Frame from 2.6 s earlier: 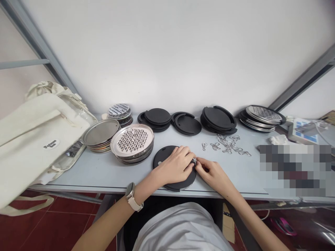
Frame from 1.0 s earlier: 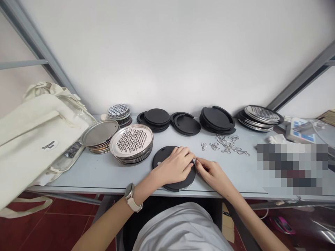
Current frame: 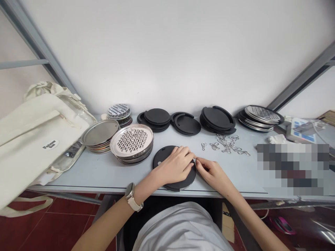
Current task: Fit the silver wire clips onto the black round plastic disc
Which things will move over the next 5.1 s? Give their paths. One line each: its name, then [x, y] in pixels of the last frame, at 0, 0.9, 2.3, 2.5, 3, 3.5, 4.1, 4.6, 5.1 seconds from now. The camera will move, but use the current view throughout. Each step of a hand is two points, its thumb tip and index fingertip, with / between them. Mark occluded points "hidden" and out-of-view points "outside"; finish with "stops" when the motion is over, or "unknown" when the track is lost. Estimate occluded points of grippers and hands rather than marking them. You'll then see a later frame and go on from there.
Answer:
left hand: [193, 163]/[194, 163] [192, 163]/[195, 164] [193, 163]/[200, 161] [193, 163]/[201, 161] unknown

